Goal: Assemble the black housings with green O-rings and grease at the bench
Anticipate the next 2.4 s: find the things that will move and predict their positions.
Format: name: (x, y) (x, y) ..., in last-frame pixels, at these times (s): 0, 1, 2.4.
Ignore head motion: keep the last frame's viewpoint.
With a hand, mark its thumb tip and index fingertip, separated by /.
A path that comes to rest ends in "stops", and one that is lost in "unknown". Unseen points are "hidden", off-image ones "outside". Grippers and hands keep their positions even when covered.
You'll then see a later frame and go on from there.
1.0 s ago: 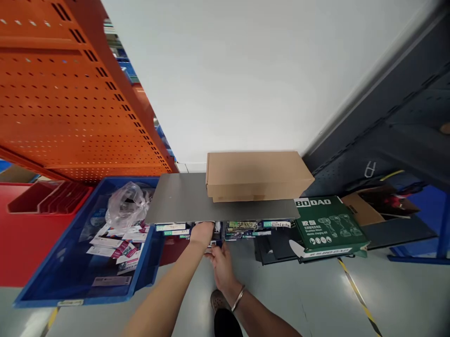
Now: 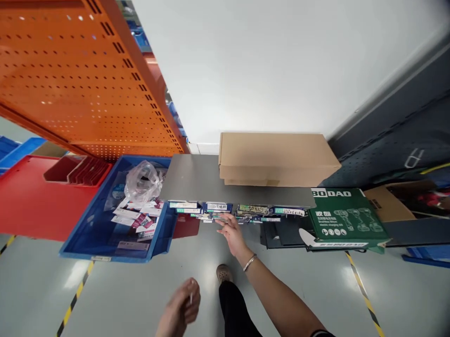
small blue labeled parts drawer: hidden (222, 216) (226, 225)
left hand: (196, 281)/(191, 298) (203, 289)/(205, 301) (226, 217)/(223, 218)
right hand: (223, 227)/(227, 217) (227, 211)/(224, 213) (231, 228)/(231, 232)

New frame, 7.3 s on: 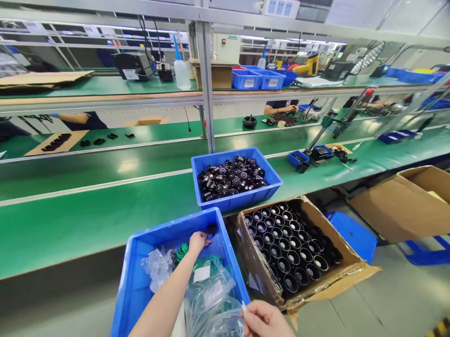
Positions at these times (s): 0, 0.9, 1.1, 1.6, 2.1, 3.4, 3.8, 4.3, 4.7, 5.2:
small white plastic pin: (244, 307) (208, 264) (210, 266) (213, 269) (212, 272) (235, 258) (246, 265) (250, 268) (236, 271) (231, 288)
small white plastic pin: hidden (200, 266) (201, 268) (203, 271) (201, 276) (224, 266) (234, 271) (236, 273) (221, 282) (212, 294)
round black plastic housing: (209, 238) (209, 238) (209, 238) (209, 238) (209, 238) (209, 238) (209, 227) (207, 237) (201, 263) (199, 281)
left hand: (209, 232)/(209, 235) (197, 262)/(200, 262) (199, 265)/(200, 263) (200, 269)/(200, 268) (198, 272)/(196, 273) (210, 249)/(209, 243) (215, 225)/(212, 226) (211, 238)/(208, 234) (202, 270)/(196, 259) (199, 290)/(197, 277)
right hand: (244, 314)/(242, 324) (202, 269)/(206, 274) (204, 272)/(208, 277) (207, 274)/(212, 278) (207, 277)/(212, 281) (232, 261)/(234, 268) (239, 270)/(242, 275) (241, 275)/(245, 279) (227, 278)/(234, 284) (223, 296)/(230, 302)

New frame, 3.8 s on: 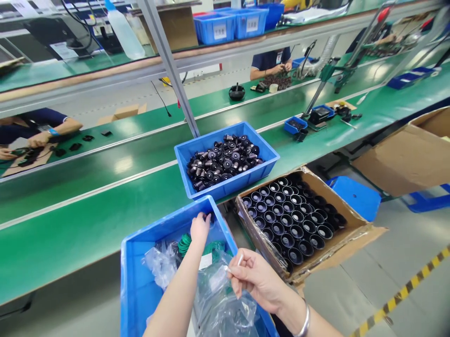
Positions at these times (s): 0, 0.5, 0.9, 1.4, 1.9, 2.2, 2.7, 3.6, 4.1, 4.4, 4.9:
small white plastic pin: (240, 259) (244, 263) (225, 274) (218, 300) (213, 295) (213, 294) (208, 287) (221, 248) (226, 270) hidden hidden
small white plastic pin: (228, 269) (229, 271) (209, 289) (196, 311) (195, 303) (194, 301) hidden hidden hidden hidden hidden
round black plastic housing: (206, 217) (204, 229) (191, 266) (185, 292) (188, 297) (186, 297) (189, 292) (195, 249) (203, 219) stops
left hand: (211, 214)/(209, 215) (206, 229)/(203, 226) (190, 276)/(184, 262) (183, 304)/(185, 285) (188, 315)/(179, 292) (187, 313)/(177, 293) (190, 308)/(186, 290) (203, 250)/(190, 235) (206, 214)/(204, 216) (206, 213)/(203, 218) (204, 221)/(200, 219)
right hand: (232, 268)/(237, 270) (234, 274)/(241, 275) (214, 287)/(225, 288) (207, 314)/(219, 314) (201, 307)/(217, 305) (202, 305)/(217, 305) (195, 304)/(213, 300) (213, 251)/(220, 258) (218, 274)/(227, 276) (220, 276)/(226, 277) (222, 278)/(228, 278)

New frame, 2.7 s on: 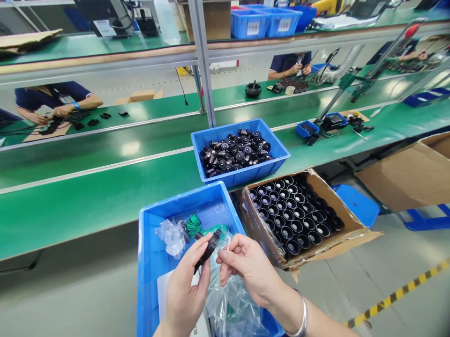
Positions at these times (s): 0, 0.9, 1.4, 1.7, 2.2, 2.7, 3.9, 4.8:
small white plastic pin: (229, 243) (233, 223) (234, 244) hidden hidden hidden (226, 227) (215, 248)
round black plastic housing: (209, 249) (207, 223) (211, 203) (212, 203) (214, 203) hidden (213, 206) (213, 206)
left hand: (207, 262)/(209, 245) (215, 225)/(203, 212) (214, 199)/(212, 201) (213, 199)/(211, 203) (213, 204)/(209, 202) (225, 210)/(220, 209) (226, 232)/(226, 236) (207, 246)/(204, 246)
right hand: (221, 251)/(230, 255) (226, 224)/(231, 232) (227, 246)/(234, 249) (228, 249)/(233, 250) (229, 250)/(234, 251) (231, 250)/(236, 251) (228, 230)/(222, 231) (220, 253)/(217, 259)

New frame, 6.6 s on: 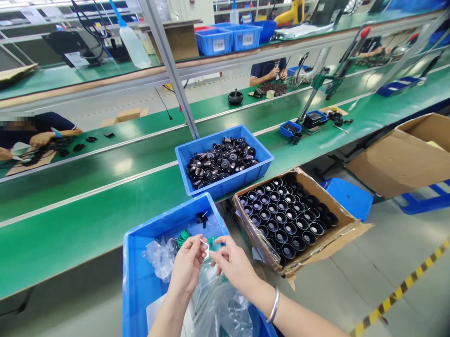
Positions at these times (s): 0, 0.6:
left hand: (200, 237)/(203, 239) (216, 214)/(214, 217)
right hand: (211, 253)/(214, 246) (254, 261)/(252, 264)

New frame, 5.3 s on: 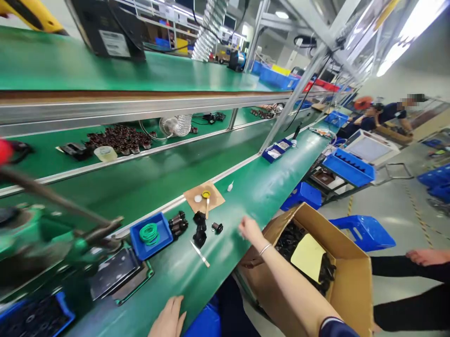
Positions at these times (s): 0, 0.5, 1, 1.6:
thin metal hand tool: (200, 254) (189, 261) (242, 177) hidden
right hand: (236, 225)/(238, 226) (222, 259)/(221, 265) (243, 184)/(239, 194) (287, 54)/(289, 57)

